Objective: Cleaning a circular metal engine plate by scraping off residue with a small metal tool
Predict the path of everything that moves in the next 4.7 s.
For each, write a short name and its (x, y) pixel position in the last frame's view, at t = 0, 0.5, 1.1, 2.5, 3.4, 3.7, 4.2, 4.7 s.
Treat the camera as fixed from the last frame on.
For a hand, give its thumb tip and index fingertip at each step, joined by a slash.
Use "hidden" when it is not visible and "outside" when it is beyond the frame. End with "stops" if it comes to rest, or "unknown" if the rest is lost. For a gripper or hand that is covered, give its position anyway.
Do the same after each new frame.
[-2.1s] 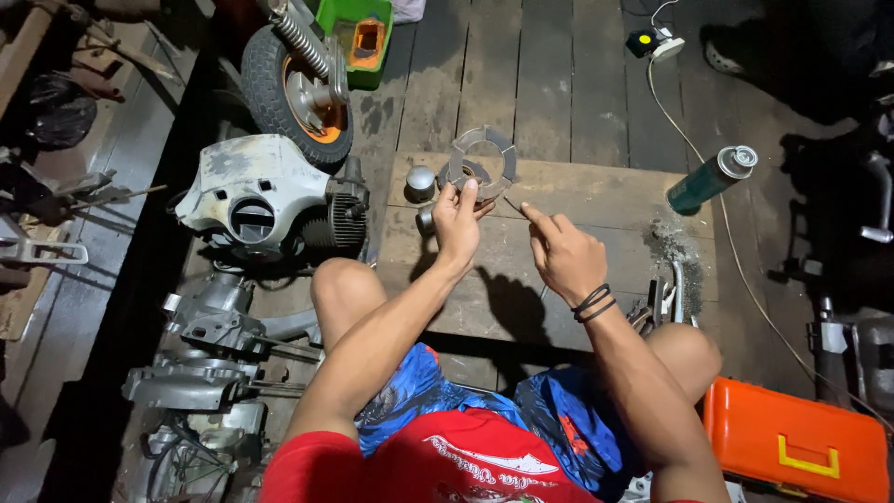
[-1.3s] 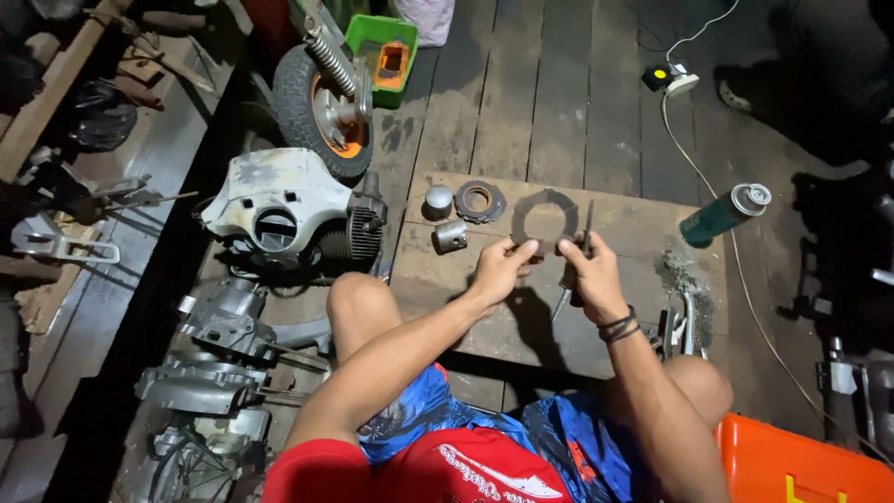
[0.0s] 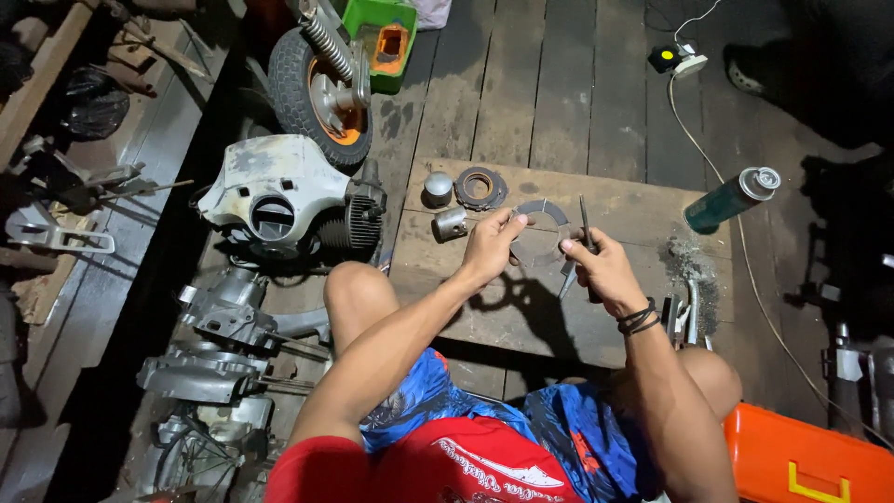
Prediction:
ring-shaped metal clutch plate: (539, 235) (541, 237) (511, 204) (485, 190) stops
thin metal scraping tool with black handle: (588, 236) (600, 233) (594, 236) (522, 248) (532, 231) (530, 243) (531, 231) (528, 239)
left hand: (523, 219)/(529, 225) (525, 222)/(532, 227) (500, 191)/(493, 187) (468, 176)/(480, 187) (465, 175)/(477, 183) (462, 176)/(475, 184) stops
right hand: (565, 244)/(570, 243) (578, 232)/(578, 235) (572, 235)/(577, 235) (522, 267)/(514, 243) (533, 248)/(525, 221) stops

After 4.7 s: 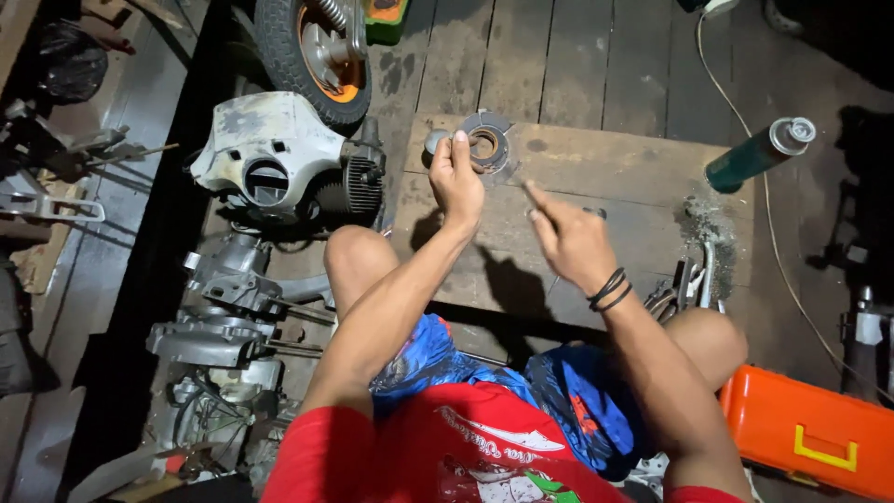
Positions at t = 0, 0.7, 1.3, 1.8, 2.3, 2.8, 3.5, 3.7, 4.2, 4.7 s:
thin metal scraping tool with black handle: (535, 203) (537, 197) (533, 212) (535, 205) (524, 213) (543, 197) (585, 189) (579, 192) (564, 205) (576, 203)
left hand: (459, 134)/(476, 142) (458, 134)/(475, 143) (460, 137)/(477, 145) (459, 136)/(475, 147) (452, 135)/(468, 144) (455, 131)/(470, 145) (462, 135)/(476, 144) (467, 134)/(482, 143) (467, 133)/(479, 141) (477, 134)/(489, 144)
right hand: (536, 215)/(527, 186) (538, 216)/(529, 187) (531, 227)/(523, 199) (536, 222)/(527, 193) (527, 233)/(515, 204) (546, 217)/(538, 188) (579, 202)/(579, 181) (574, 205)/(575, 185) (556, 218)/(559, 194) (572, 217)/(583, 205)

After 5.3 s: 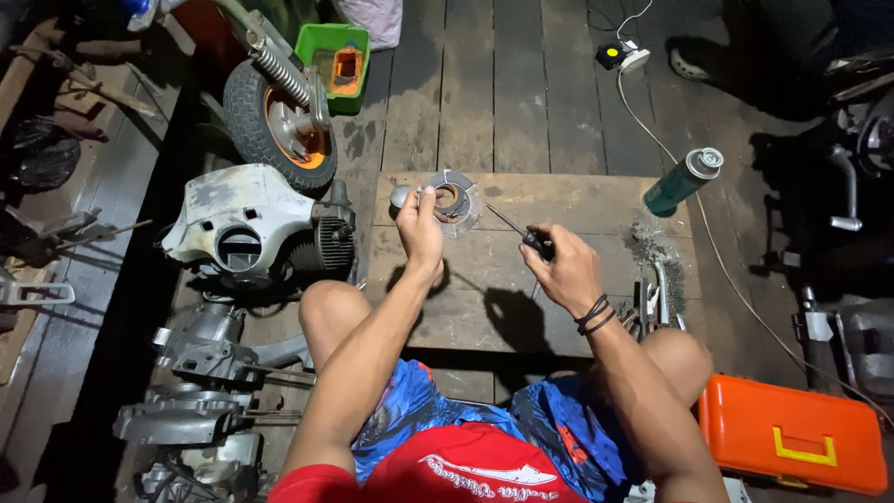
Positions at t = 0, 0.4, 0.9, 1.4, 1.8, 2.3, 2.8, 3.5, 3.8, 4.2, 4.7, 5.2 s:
thin metal scraping tool with black handle: (525, 235) (522, 236) (515, 242) (513, 243) (513, 243) (514, 244) (507, 253) (526, 244) (514, 250) stops
right hand: (526, 248)/(534, 233) (522, 249)/(532, 234) (520, 255)/(523, 240) (517, 256)/(520, 239) (516, 258)/(518, 239) (516, 257)/(519, 239) (514, 263)/(513, 248) (527, 256)/(532, 240) (516, 258)/(519, 243) (512, 264)/(513, 250) (516, 260)/(519, 245) (513, 265)/(515, 251)

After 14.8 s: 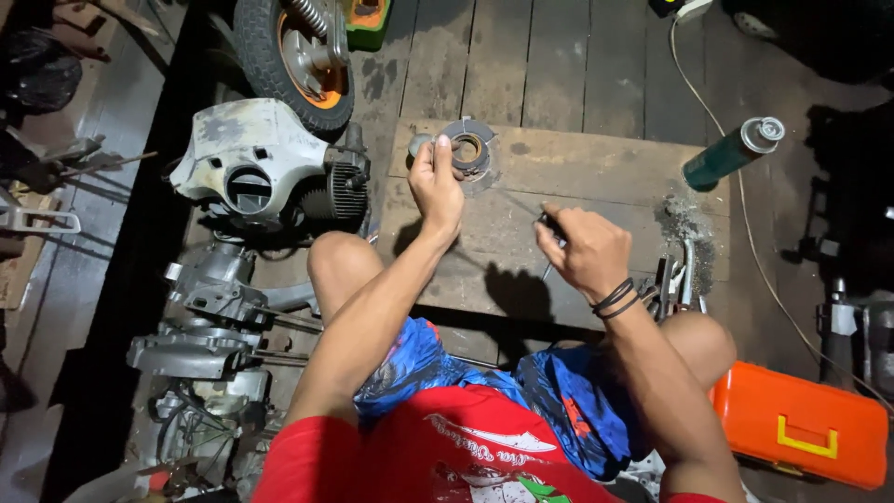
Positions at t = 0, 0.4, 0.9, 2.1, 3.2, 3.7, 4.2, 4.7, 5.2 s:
ring-shaped metal clutch plate: (468, 155) (466, 153) (467, 152) (470, 155) (473, 157) (472, 155) (480, 159) (518, 178) (512, 175)
thin metal scraping tool with black handle: (541, 219) (537, 218) (540, 215) (546, 214) (556, 214) (553, 212) (563, 201) (583, 192) (585, 191)
left hand: (443, 137)/(457, 146) (442, 139)/(456, 146) (441, 136)/(455, 145) (447, 137)/(461, 144) (451, 136)/(465, 146) (449, 134)/(462, 143) (460, 135)/(468, 141) (510, 166)/(510, 159) (499, 163)/(502, 159)
right hand: (539, 221)/(549, 210) (536, 225)/(543, 212) (536, 223)/(548, 213) (544, 221)/(552, 210) (549, 218)/(559, 207) (551, 217)/(560, 205) (561, 208)/(567, 193) (561, 196)/(565, 191) (557, 198)/(568, 209)

